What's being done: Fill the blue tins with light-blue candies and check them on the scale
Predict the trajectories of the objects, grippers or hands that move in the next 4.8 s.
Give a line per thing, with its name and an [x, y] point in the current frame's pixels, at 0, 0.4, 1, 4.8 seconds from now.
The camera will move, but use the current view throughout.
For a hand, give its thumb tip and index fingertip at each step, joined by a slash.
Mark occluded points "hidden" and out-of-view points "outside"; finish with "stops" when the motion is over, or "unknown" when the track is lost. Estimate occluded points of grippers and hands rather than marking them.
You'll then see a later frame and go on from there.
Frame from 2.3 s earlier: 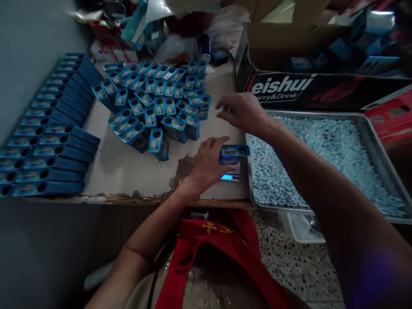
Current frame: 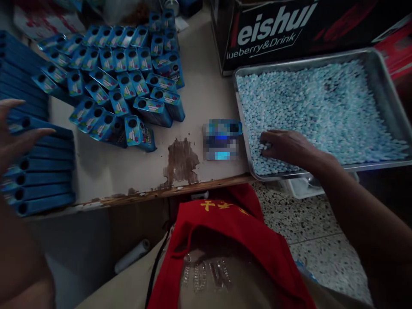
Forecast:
right hand: [265, 151]/[262, 147] [271, 134]/[271, 134] [261, 134]/[257, 132] [260, 144]/[254, 140]

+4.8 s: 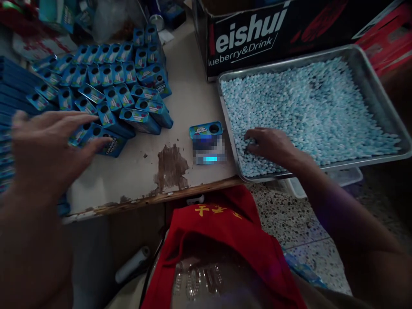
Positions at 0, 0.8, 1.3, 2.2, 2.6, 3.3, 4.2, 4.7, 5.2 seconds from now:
blue candy tin: [206, 134] [206, 134] [206, 134] [205, 134] [222, 117] [246, 114] [207, 133] stops
left hand: [117, 140]/[98, 118] [188, 153]/[186, 131] [176, 156]/[173, 137] [200, 148]/[192, 123] [228, 126]/[222, 111] [253, 122]/[249, 107] [190, 143]/[182, 128] [185, 143]/[180, 136] [195, 145]/[184, 129]
right hand: [250, 146]/[243, 142] [232, 126]/[221, 128] [215, 125]/[206, 131] [244, 153]/[241, 147] [274, 104]/[265, 115] [316, 53]/[281, 86] [219, 168]/[216, 172] [245, 131]/[241, 127] [231, 119]/[224, 116]

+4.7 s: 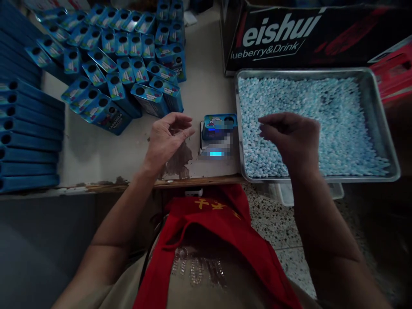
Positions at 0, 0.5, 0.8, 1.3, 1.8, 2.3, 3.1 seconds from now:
blue candy tin: [219, 125] [219, 125] [219, 125] [240, 118] [247, 102] [219, 124] [222, 126]
left hand: [195, 131]/[191, 123] [205, 135]/[196, 117] [204, 137]/[197, 119] [232, 122]/[239, 112] [239, 109]/[238, 97] [221, 136]/[209, 118] [162, 149]/[154, 137]
right hand: [258, 129]/[255, 125] [249, 114]/[243, 110] [250, 112]/[243, 108] [261, 102]/[250, 116] [262, 102]/[255, 109] [251, 113]/[252, 112] [252, 111]/[252, 114]

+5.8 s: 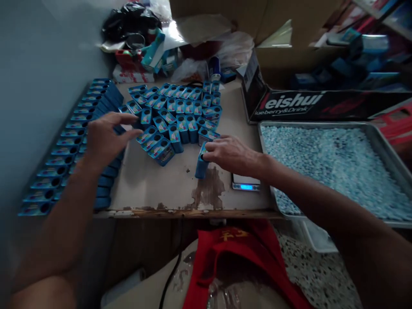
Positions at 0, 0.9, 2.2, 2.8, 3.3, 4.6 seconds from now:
blue candy tin: [203, 160] [253, 162] [257, 163] stops
left hand: [149, 133]/[140, 120] [259, 172]/[241, 152] [232, 174]/[226, 159] [227, 173]/[222, 157] [232, 174]/[227, 161] [217, 162]/[216, 155]
right hand: [209, 156]/[209, 163] [295, 192]/[283, 179] [273, 161]/[273, 159] [273, 161]/[263, 160] [298, 170]/[299, 164] [262, 161]/[259, 159]

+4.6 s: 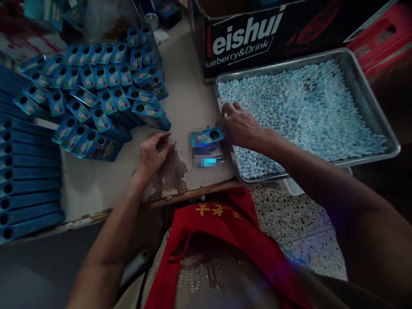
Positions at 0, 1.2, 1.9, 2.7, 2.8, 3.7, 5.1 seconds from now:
left hand: [172, 147]/[169, 138] [170, 141]/[168, 136] [164, 138]/[166, 133] stops
right hand: [220, 134]/[217, 131] [223, 126]/[214, 123] [238, 144]/[235, 141] [245, 141]/[249, 140] [237, 138]/[242, 136] [211, 128]/[218, 124] [214, 116]/[221, 117]

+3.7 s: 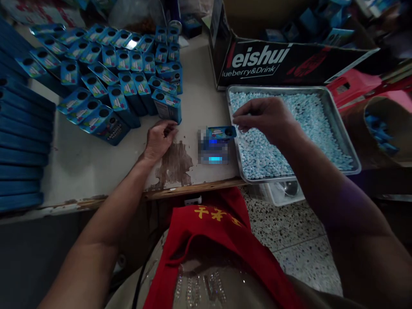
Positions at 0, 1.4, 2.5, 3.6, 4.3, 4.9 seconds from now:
right hand: [228, 122]/[235, 121] [233, 112]/[237, 115] [249, 132]/[249, 122] [243, 130]/[243, 125] [246, 119]/[245, 115] [237, 121]/[239, 116]

